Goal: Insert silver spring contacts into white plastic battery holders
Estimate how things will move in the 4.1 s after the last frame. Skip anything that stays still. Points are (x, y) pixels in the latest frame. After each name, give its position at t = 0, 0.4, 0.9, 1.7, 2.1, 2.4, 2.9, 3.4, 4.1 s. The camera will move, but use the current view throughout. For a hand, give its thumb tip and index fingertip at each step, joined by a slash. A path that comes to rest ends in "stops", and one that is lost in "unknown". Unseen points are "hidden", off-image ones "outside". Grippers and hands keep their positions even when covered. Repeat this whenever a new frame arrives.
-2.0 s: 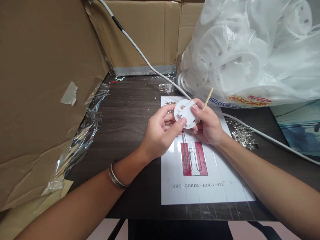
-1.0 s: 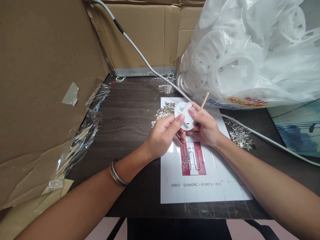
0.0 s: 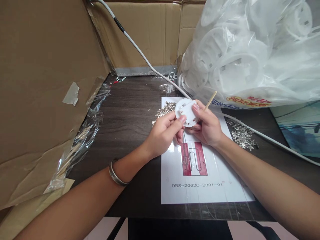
round white plastic battery holder: (186, 113) (187, 114) (185, 115) (186, 116) (184, 116) (181, 115) stops
left hand: (191, 115)/(182, 128) (196, 120)/(186, 132) (195, 121)/(179, 139) (192, 123)/(180, 142) (189, 117)/(180, 139) (183, 112)/(179, 137) (181, 116)/(175, 136) (181, 118)/(175, 138) (177, 114)/(171, 132)
right hand: (191, 104)/(193, 112) (190, 106)/(192, 114) (188, 107)/(189, 114) (196, 111)/(192, 115) (196, 108)/(189, 116) (191, 109)/(183, 112) (189, 108)/(179, 110) (188, 108)/(178, 108) (190, 109)/(182, 109)

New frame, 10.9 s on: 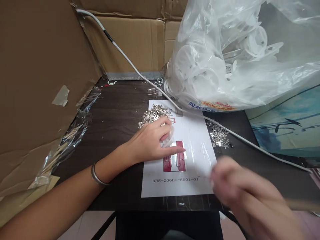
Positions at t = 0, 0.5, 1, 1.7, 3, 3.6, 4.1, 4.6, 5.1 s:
round white plastic battery holder: (166, 136) (165, 142) (166, 147) (158, 128) (162, 128) (161, 131) (163, 131) (159, 129) (157, 129)
thin wooden stick: hidden (178, 116) (176, 120) (193, 114) (198, 114) (191, 113) (188, 112) (186, 114) (185, 114)
silver spring contact: hidden hidden hidden (169, 118) (167, 117) (164, 122) stops
left hand: (185, 152)/(160, 142) (179, 160)/(171, 136) (173, 153)/(172, 141) (172, 142)/(159, 119) (169, 141)/(160, 107) (175, 143)/(165, 121) (172, 144)/(170, 120) (162, 139)/(173, 121) (150, 133)/(176, 125)
right hand: (203, 165)/(199, 168) (168, 120)/(165, 121) (166, 124)/(164, 126) (169, 116)/(172, 117) (169, 117)/(170, 117) (165, 120)/(169, 121) (163, 120)/(170, 124) (163, 122)/(172, 127) (166, 118)/(172, 127)

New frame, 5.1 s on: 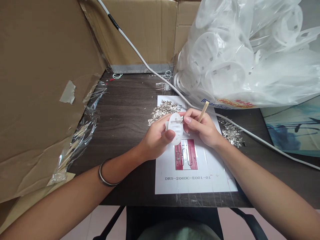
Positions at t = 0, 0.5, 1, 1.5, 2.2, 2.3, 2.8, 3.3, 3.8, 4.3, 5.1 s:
thin wooden stick: (203, 112) (201, 119) (203, 117) (201, 115) (199, 115) (197, 117) (196, 121) (199, 119) (197, 119) (197, 120) (199, 121)
silver spring contact: (178, 121) hidden hidden hidden (179, 121) (178, 122) (180, 123) (176, 123) (173, 124) (173, 124) (173, 127)
left hand: (173, 135)/(192, 123) (191, 153)/(187, 117) (191, 144)/(182, 117) (191, 143)/(183, 117) (182, 141)/(184, 117) (181, 144)/(186, 118) (182, 149)/(190, 120) (182, 134)/(185, 114) (181, 127)/(184, 121) (183, 127)/(184, 120) (183, 130)/(184, 122)
right hand: (183, 117)/(187, 126) (179, 124)/(185, 127) (179, 123)/(183, 126) (180, 121)/(186, 124) (181, 119)/(187, 126) (181, 119)/(187, 127) (183, 122)/(190, 135) (183, 119)/(190, 129) (179, 120)/(187, 130) (181, 122)/(186, 131) (179, 125)/(188, 133)

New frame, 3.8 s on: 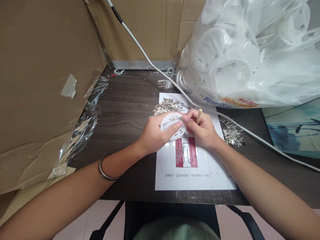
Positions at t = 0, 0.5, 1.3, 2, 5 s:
round white plastic battery holder: (173, 126) (174, 126) (174, 128) (174, 130) (174, 133)
left hand: (183, 124)/(186, 118) (185, 124)/(186, 117) (185, 127)/(186, 120) (183, 129)/(185, 115) (186, 132)/(192, 129)
right hand: (181, 117)/(189, 127) (183, 118)/(188, 128) (181, 122)/(190, 131) (181, 124)/(189, 135) unknown

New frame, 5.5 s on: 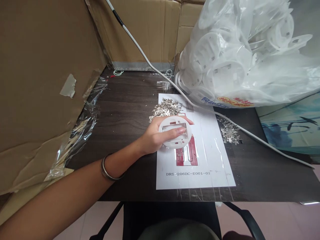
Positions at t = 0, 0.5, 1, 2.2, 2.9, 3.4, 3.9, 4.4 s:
round white plastic battery holder: (175, 132) (169, 124) (166, 122) (166, 123) stops
thin wooden stick: hidden (241, 169) (197, 111) (198, 110) (198, 111) stops
silver spring contact: (174, 125) (169, 118) (167, 115) (167, 117) stops
left hand: (188, 130)/(192, 128) (182, 119)/(179, 119) (162, 105)/(176, 114) (160, 102)/(170, 130) stops

